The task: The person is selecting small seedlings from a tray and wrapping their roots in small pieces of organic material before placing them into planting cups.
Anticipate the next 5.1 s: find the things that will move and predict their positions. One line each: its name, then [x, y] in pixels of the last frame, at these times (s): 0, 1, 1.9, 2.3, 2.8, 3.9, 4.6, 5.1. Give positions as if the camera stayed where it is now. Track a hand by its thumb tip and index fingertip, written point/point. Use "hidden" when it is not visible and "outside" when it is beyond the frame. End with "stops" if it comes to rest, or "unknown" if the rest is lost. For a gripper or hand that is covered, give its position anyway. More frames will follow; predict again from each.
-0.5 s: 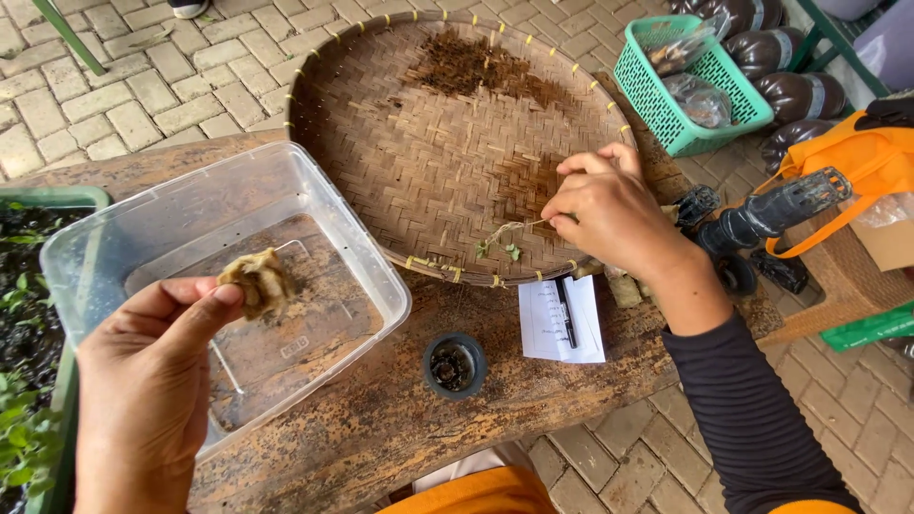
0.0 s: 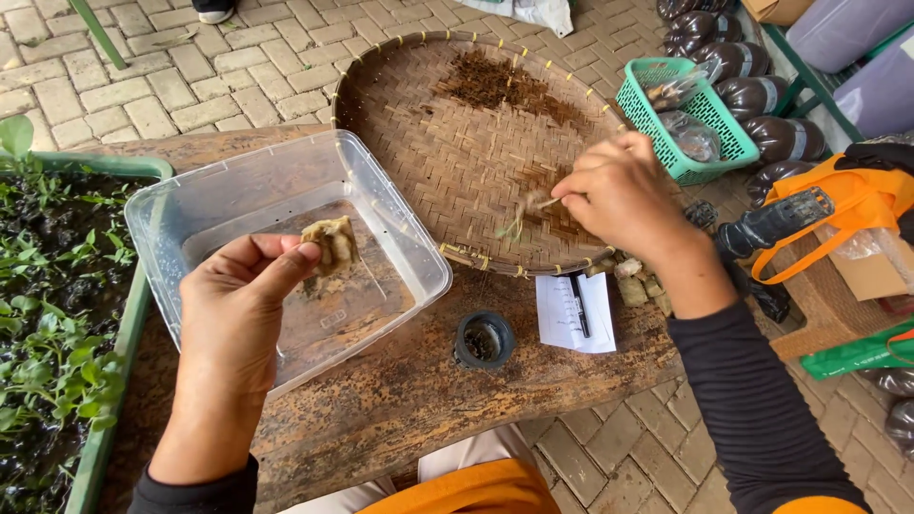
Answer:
tan fibrous growing cube: [330, 244] [336, 249] [337, 249] [338, 245] [342, 247] [340, 246] [342, 259] [343, 265]
small green seedling: [526, 217] [495, 216] [529, 241] [511, 234] [510, 234] [509, 187] [360, 257] [364, 256]
small leafy seedling: [508, 231] [476, 228] [505, 242] stops
left hand: [309, 250]/[307, 243] [316, 254]/[315, 248] [319, 253]/[315, 247] [319, 250]/[315, 244] [321, 253]/[319, 247] [316, 248]/[314, 246] [320, 253]/[318, 258] [322, 266]/[316, 267]
right hand: [562, 192]/[561, 195] [518, 214]/[524, 219] [555, 244]/[560, 249] [528, 227]/[527, 230] [537, 227]/[541, 230] [539, 187]/[544, 178] [398, 250]/[393, 249] [395, 243]/[393, 244]

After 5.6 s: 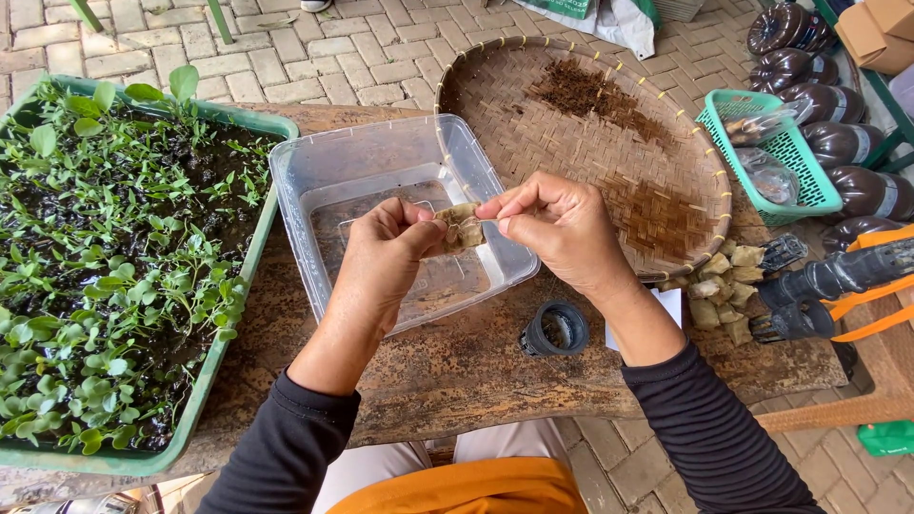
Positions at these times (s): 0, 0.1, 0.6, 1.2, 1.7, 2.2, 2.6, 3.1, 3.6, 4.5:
tan fibrous growing cube: [458, 227] [458, 229] [461, 230] [467, 228] [460, 231] [452, 212] [464, 219] [508, 250] [544, 251] [575, 279]
small green seedling: [483, 221] [483, 222] [490, 224] [494, 221] [490, 221] [485, 191] [498, 198] [536, 234] [573, 223] [614, 259]
left hand: [437, 220]/[432, 224] [440, 221]/[435, 225] [444, 221]/[437, 226] [441, 213]/[446, 214] [456, 225]/[442, 204] [440, 207]/[443, 190] [458, 228]/[452, 202] [502, 257]/[501, 235] [533, 262]/[530, 234] [567, 293]/[554, 237]
right hand: [507, 220]/[509, 216] [503, 223]/[503, 224] [499, 227]/[495, 227] [497, 223]/[498, 222] [487, 228]/[486, 224] [497, 258]/[542, 196] [481, 242]/[485, 211] [515, 260]/[517, 226] [547, 265]/[554, 242] [586, 285]/[586, 266]

